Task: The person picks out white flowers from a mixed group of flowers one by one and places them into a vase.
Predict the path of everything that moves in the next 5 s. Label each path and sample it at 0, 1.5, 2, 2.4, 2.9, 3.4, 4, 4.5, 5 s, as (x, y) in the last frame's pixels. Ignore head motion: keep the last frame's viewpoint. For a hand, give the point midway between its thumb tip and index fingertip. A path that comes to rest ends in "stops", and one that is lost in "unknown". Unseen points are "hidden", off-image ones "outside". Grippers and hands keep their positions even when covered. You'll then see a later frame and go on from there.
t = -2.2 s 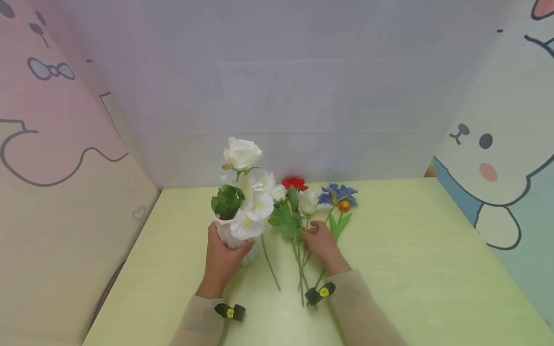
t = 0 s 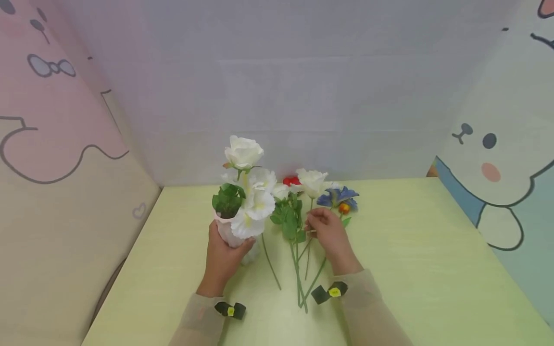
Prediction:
white iris flower: (312, 187) (314, 185) (330, 182) (333, 181) (347, 185) (351, 188) (335, 189) (298, 194) (271, 196)
right hand: (307, 215) (301, 215) (303, 211) (299, 210) (298, 207) (297, 203) (284, 203) (262, 204) (251, 200)

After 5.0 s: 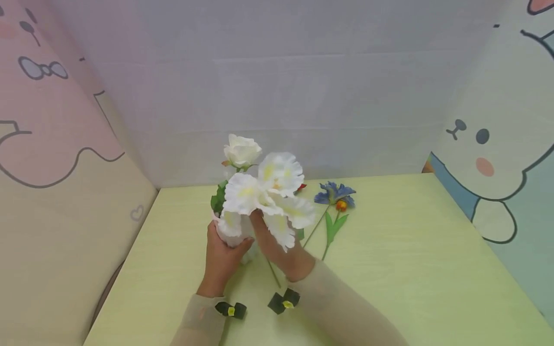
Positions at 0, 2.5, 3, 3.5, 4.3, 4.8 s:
white iris flower: (269, 196) hidden (236, 199) (246, 195) stops

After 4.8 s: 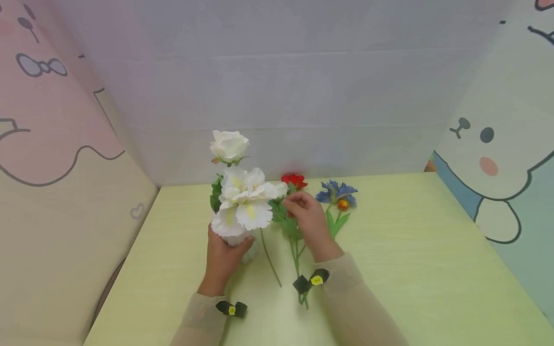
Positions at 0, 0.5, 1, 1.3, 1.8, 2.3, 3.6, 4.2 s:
right hand: (283, 201) (289, 217) (288, 231) (287, 234) (286, 240) (290, 242) (287, 239) (290, 228)

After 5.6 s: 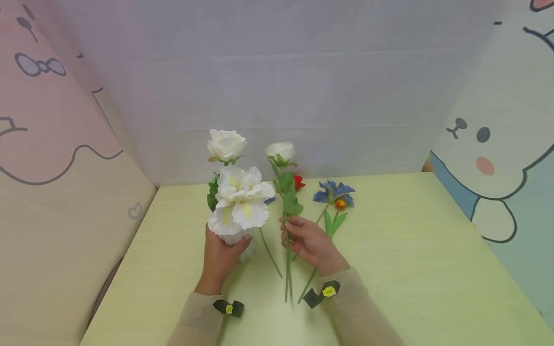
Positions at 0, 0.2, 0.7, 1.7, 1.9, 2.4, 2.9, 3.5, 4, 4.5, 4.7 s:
white rose with leafy stem: (287, 195) (290, 191) (296, 179) (310, 157) (315, 155) (327, 166) (308, 171) (283, 172) (271, 174) (262, 176) (263, 173)
right hand: (282, 224) (284, 220) (284, 212) (275, 187) (275, 186) (268, 186) (252, 190) (241, 196) (237, 203) stops

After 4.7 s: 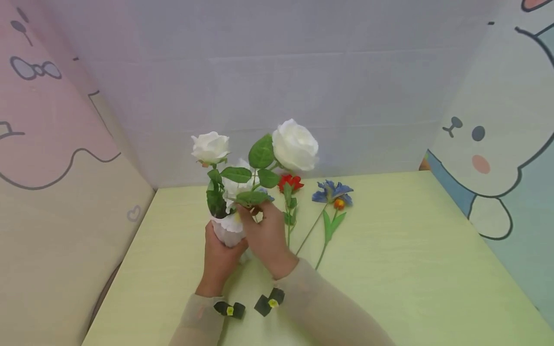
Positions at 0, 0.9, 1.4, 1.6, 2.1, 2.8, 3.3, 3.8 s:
white rose with leafy stem: (261, 174) (279, 169) (276, 168) (273, 167) (256, 170) (218, 189) (208, 196) hidden
right hand: (237, 205) (268, 178) (270, 171) (266, 174) (246, 182) (221, 202) (216, 208) unknown

